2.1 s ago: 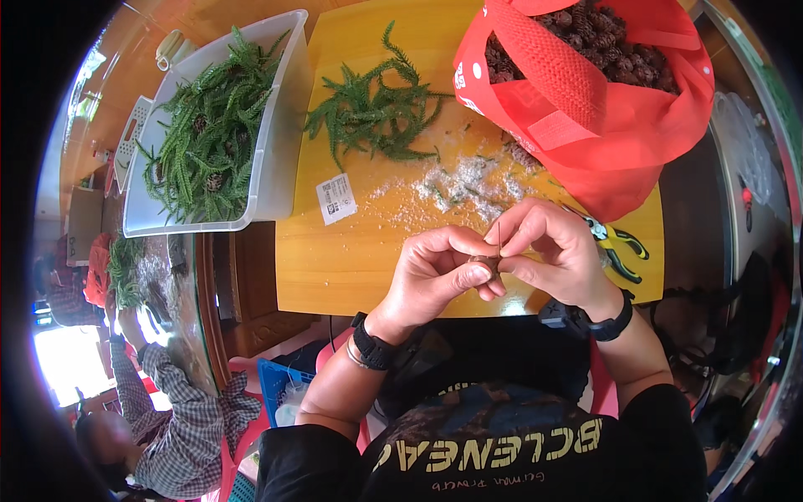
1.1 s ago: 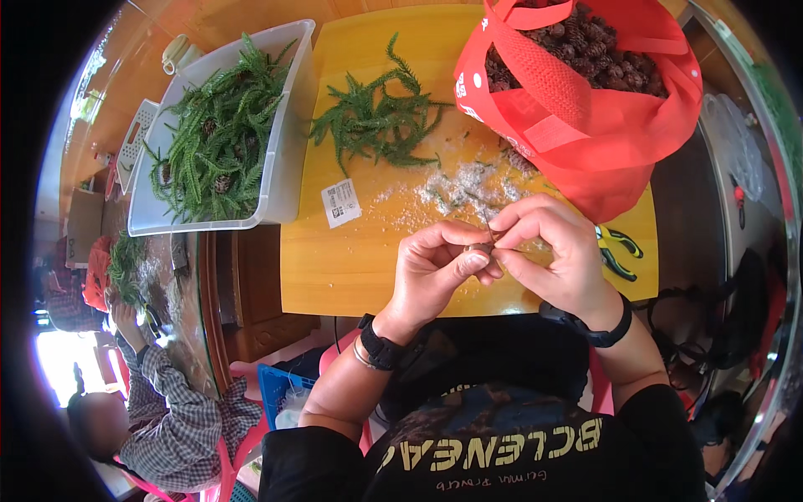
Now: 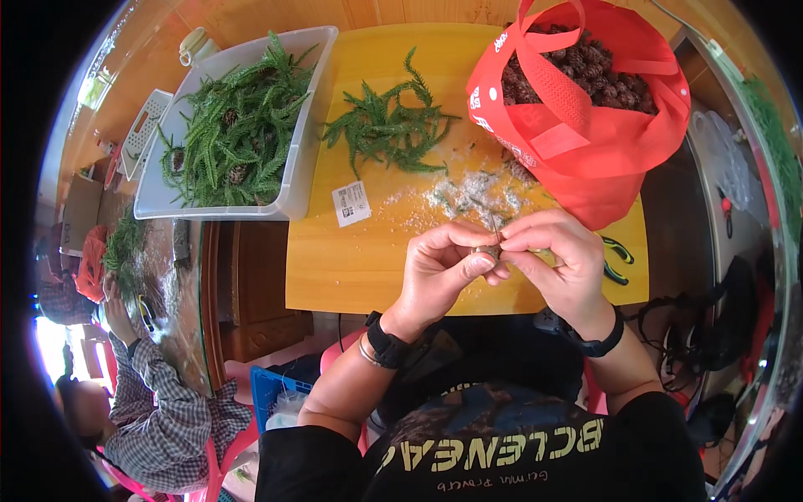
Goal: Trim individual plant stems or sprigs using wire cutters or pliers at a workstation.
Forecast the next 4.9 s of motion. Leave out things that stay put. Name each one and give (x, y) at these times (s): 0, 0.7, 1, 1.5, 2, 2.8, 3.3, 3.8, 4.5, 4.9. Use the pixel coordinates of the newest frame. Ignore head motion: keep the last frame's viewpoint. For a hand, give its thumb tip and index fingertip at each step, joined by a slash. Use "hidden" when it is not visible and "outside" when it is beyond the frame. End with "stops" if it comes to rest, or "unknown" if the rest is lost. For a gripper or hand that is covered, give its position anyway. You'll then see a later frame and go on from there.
small brown pine cone with wire: (487, 252) (483, 245) (478, 246) (482, 236) (481, 240) (486, 245) (482, 241) (481, 240) (491, 231) (477, 228)
yellow and black pliers: (612, 254) (612, 254) (596, 246) (618, 242) (561, 258) (557, 263) (562, 268) (562, 267) (563, 266) (599, 233)
left hand: (487, 261)/(489, 242) (482, 252)/(481, 227) (476, 256)/(478, 232) (466, 236)/(474, 220) (467, 239)/(474, 223) (473, 246)/(475, 230) (464, 234)/(476, 218) (481, 245)/(489, 230) (485, 241)/(487, 231) (479, 241)/(462, 219)
right hand: (509, 255)/(513, 244) (608, 272)/(615, 244) (603, 268)/(609, 241) (627, 267)/(637, 259) (571, 289)/(583, 275) (560, 286)/(584, 276) (559, 289)/(577, 281) (560, 292)/(567, 279) (565, 292)/(577, 283) (605, 255)/(616, 252)

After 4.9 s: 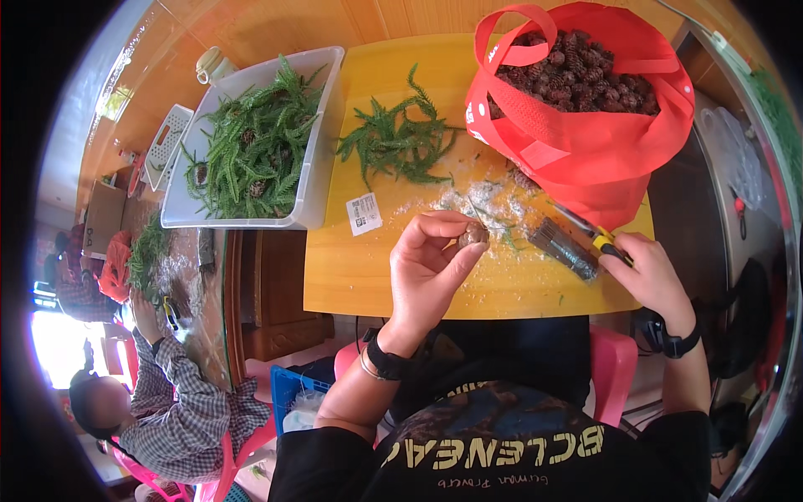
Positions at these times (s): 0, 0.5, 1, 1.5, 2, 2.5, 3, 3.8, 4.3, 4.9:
small brown pine cone with wire: (473, 236) (492, 251) (500, 263) (506, 255) (507, 238) (518, 233) (520, 232) (528, 234) (537, 229) (533, 229)
green artificial pine sprig ring: (418, 151) (418, 151) (418, 151) (418, 151) (418, 151) (417, 144) (413, 136) (476, 232) (483, 230) (492, 230)
left hand: (475, 248)/(458, 229) (493, 268)/(481, 222) (504, 276)/(473, 227) (501, 270)/(484, 228) (495, 251)/(479, 216) (424, 150)/(412, 132) (426, 149)/(411, 133) (458, 222)/(464, 215) (478, 256)/(476, 218) (514, 298)/(453, 210)
right hand: (608, 260)/(619, 257) (564, 274)/(563, 243) (517, 261)/(502, 237) (517, 248)/(505, 238) (508, 254)/(493, 228) (512, 245)/(500, 226) (512, 242)/(499, 226) (505, 243)/(508, 223) (516, 232)/(517, 220) (515, 229)/(519, 228)

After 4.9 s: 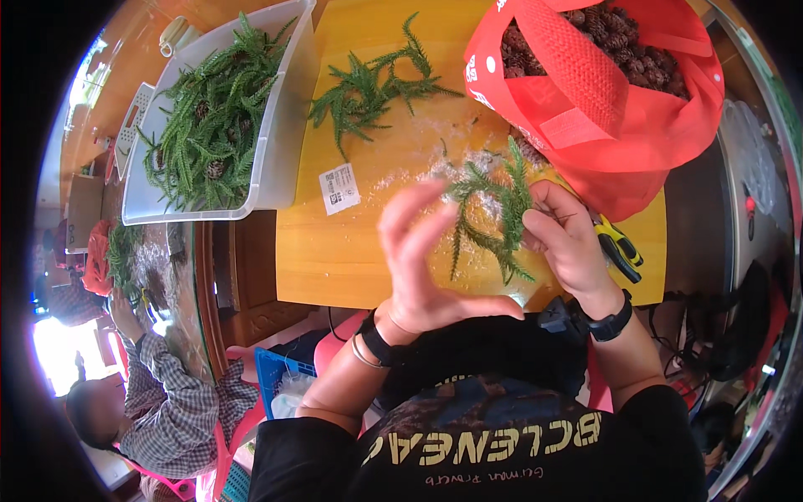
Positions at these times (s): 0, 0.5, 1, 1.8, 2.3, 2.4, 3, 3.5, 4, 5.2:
small brown pine cone with wire: (542, 216) (554, 226) (545, 236) (550, 236) (549, 238) (549, 239) (548, 242) (548, 243) (548, 242) (542, 236)
green artificial pine sprig ring: (492, 213) (480, 233) (479, 248) (480, 243) (479, 244) (478, 242) (477, 244) (477, 245) (479, 244) (485, 247)
left hand: (516, 301)/(448, 198) (478, 242)/(466, 218) (467, 242)/(452, 217) (480, 248)/(460, 242) (484, 252)/(469, 245) (481, 251)/(469, 249) (476, 246)/(456, 249) (477, 250)/(458, 236) (479, 252)/(462, 241) (483, 259)/(479, 207)
right hand: (521, 214)/(525, 213) (521, 226)/(529, 210) (507, 247)/(505, 218) (512, 242)/(514, 226) (514, 243)/(511, 227) (515, 242)/(513, 228) (511, 247)/(513, 232) (512, 251)/(511, 231) (512, 251)/(512, 231) (506, 241)/(505, 221)

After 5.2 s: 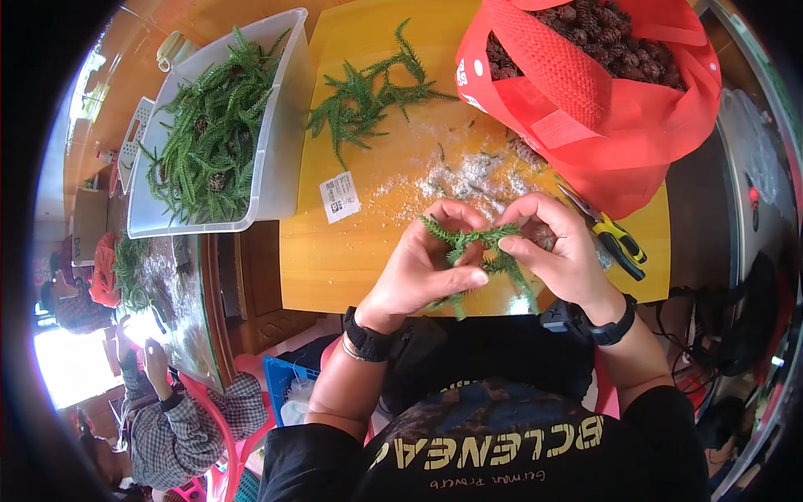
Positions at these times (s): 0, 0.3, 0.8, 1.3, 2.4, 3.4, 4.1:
small brown pine cone with wire: (541, 237) (544, 233) (547, 227) (515, 234) (500, 237) (502, 240) (504, 244)
green artificial pine sprig ring: (482, 251) (481, 247) (486, 241) (456, 214) (482, 238) (488, 249) (492, 247)
left hand: (482, 263)/(476, 211) (479, 244)/(468, 219) (466, 233)/(462, 216) (437, 215)/(433, 200) (476, 243)/(471, 229) (480, 238)/(481, 225) (489, 255)/(480, 234)
right hand: (505, 244)/(503, 223) (506, 240)/(505, 222) (513, 234)/(513, 212) (514, 242)/(493, 208) (497, 253)/(511, 205) (498, 254)/(515, 211) (496, 261)/(520, 220)

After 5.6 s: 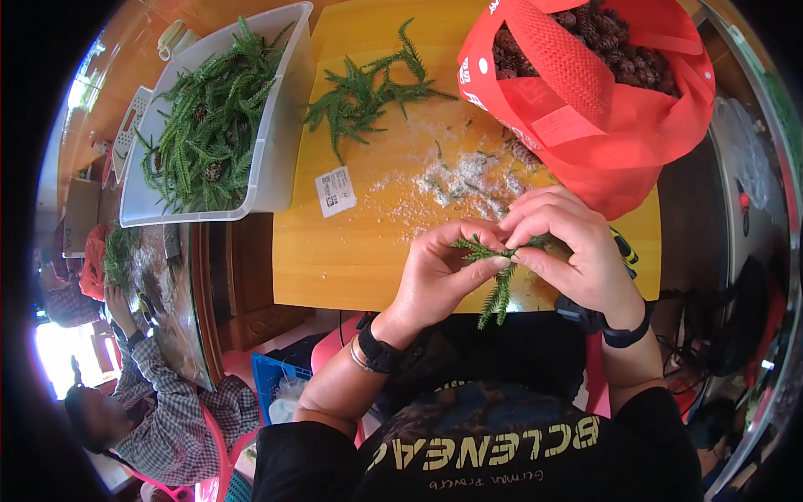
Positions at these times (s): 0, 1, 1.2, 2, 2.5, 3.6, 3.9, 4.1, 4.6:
small brown pine cone with wire: hidden hidden hidden hidden (499, 278) (484, 313) (487, 310) (490, 309) (488, 326)
yellow and black pliers: (621, 248) (621, 248) (621, 248) (621, 248) (621, 248) (587, 296) (587, 293) (595, 293) (585, 298)
green artificial pine sprig ring: (501, 264) (496, 255) (496, 256) (490, 255) (504, 283) (493, 325) (495, 322) (497, 320) (493, 335)
left hand: (502, 263)/(497, 250) (494, 252)/(490, 237) (494, 250)/(492, 235) (492, 248)/(488, 234) (483, 271)/(484, 254) (479, 296)/(476, 277) (482, 291)/(479, 276) (489, 290)/(486, 275) (488, 305)/(487, 295)
right hand: (525, 255)/(524, 242) (506, 247)/(523, 242) (512, 242)/(522, 239) (516, 244)/(513, 227) (597, 270)/(609, 234) (609, 322)/(627, 313) (605, 319)/(621, 305) (619, 313)/(635, 308) (617, 312)/(633, 306)

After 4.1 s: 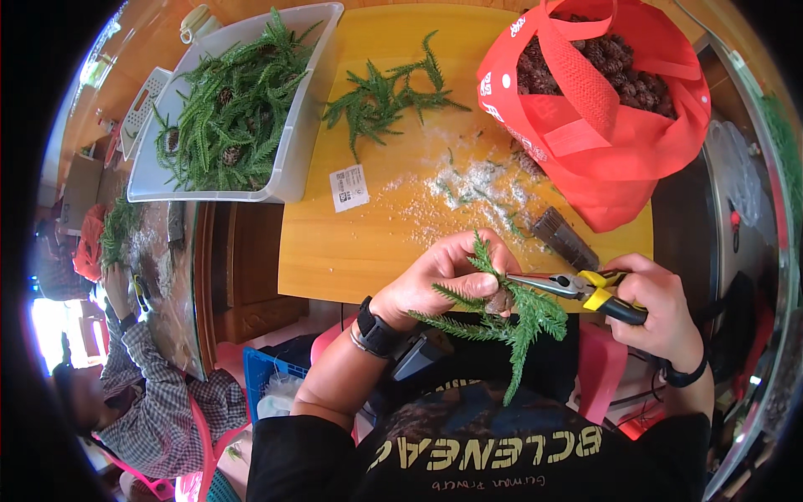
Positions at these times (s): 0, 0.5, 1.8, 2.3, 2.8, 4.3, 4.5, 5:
small brown pine cone with wire: (498, 301) (495, 317) hidden (484, 237) (511, 298) (510, 308) (510, 312) (515, 297)
yellow and black pliers: (592, 292) (584, 296) (558, 264) (601, 233) (555, 211) stops
green artificial pine sprig ring: (504, 311) (500, 326) (484, 244) (492, 245) (505, 298) (510, 318) (508, 320) (515, 309)
left hand: (499, 281)/(494, 270) (498, 296)/(494, 290) (485, 237)/(478, 224) (473, 230)/(471, 212) (507, 293)/(504, 277) (510, 295)/(519, 277) (509, 298)/(524, 275) (519, 287)/(524, 270)
right hand: (614, 313)/(630, 307) (612, 312)/(627, 305) (582, 296)/(594, 290) (606, 274)/(616, 263) (561, 303)/(564, 270) (543, 292)/(541, 284) (546, 290)/(547, 286) (560, 281)/(554, 268)

